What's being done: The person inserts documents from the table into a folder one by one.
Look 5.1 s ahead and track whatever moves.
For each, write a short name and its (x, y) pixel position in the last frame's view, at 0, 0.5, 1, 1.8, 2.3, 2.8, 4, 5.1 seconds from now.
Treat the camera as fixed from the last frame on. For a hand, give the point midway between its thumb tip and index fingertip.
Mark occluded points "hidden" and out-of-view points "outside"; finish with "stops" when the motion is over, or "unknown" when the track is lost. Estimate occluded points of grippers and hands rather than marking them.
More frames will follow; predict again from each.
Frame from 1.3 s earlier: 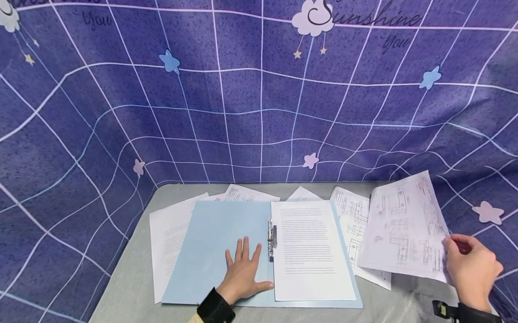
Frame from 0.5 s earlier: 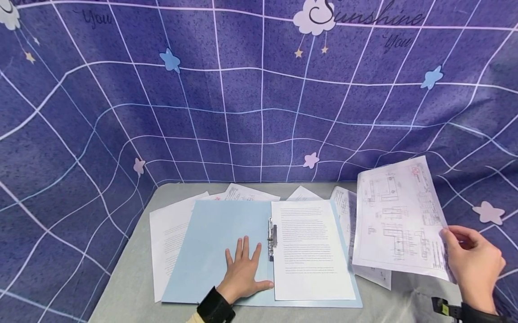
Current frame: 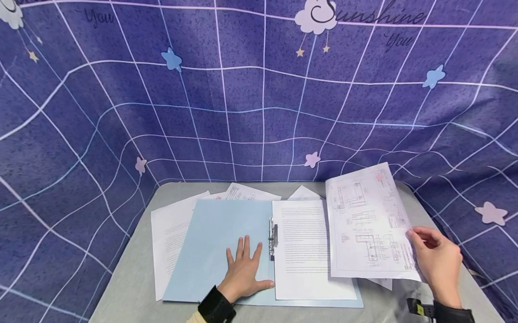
white sheet with technical drawings: (369, 223) (341, 232) (330, 236) (313, 242) (311, 244) stops
right hand: (407, 230) (376, 235) (358, 238) (342, 242) (339, 245) (338, 246) (336, 249) (315, 256)

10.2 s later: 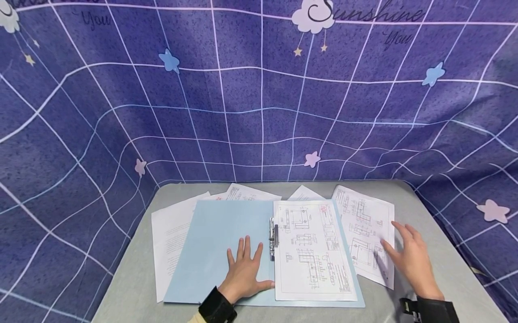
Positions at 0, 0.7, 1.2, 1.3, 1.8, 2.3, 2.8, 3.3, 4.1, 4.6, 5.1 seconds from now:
white sheet with technical drawings: (363, 233) (363, 233) (363, 233) (363, 233) (363, 233) (363, 233) (363, 233) (363, 232) (369, 228) (382, 219) (400, 211)
right hand: (383, 233) (383, 234) (377, 238) (376, 238) (373, 241) (373, 242) (380, 243) (382, 244) (398, 236) (417, 227) (444, 223)

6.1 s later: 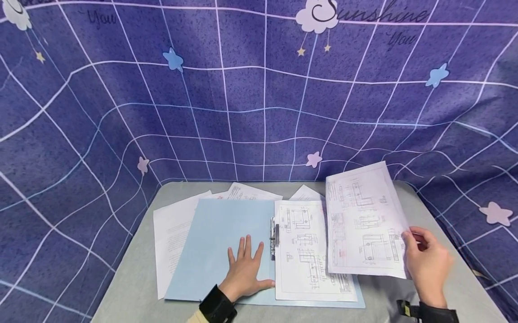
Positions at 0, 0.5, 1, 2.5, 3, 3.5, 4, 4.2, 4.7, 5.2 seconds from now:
white sheet with technical drawings: (365, 223) (342, 229) (323, 236) (311, 247) stops
right hand: (404, 229) (376, 232) (354, 237) (338, 247) (338, 255) (337, 257) (318, 253) (306, 258) (299, 266) (299, 267)

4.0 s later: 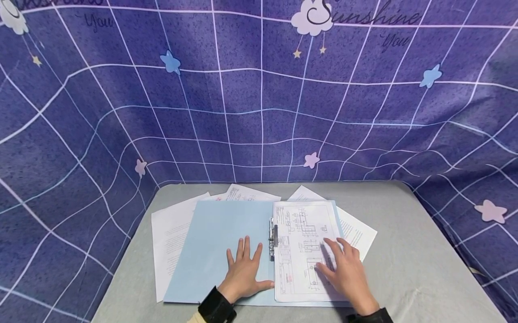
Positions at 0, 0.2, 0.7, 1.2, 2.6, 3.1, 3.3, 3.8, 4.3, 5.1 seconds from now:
right hand: (316, 253) (305, 258) (297, 266) stops

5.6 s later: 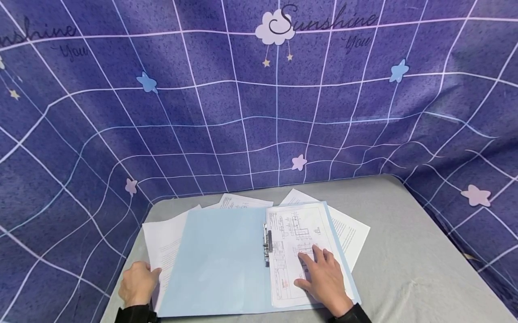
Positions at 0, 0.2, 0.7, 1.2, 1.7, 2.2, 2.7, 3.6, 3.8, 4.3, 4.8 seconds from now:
white sheet with printed text: (165, 254) (165, 254) (160, 252) (142, 230) (149, 215) (202, 220) (233, 228) (265, 234) (266, 234) (270, 235) (292, 234)
left hand: (150, 271) (148, 270) (127, 250) (101, 235) (106, 227) (164, 226) (196, 229) (229, 234) (231, 234) (235, 236) (246, 248)
right hand: (292, 270) (292, 270) (292, 270) (292, 270) (292, 270) (292, 269) (298, 250) (297, 232) (296, 235) (301, 235) (322, 233)

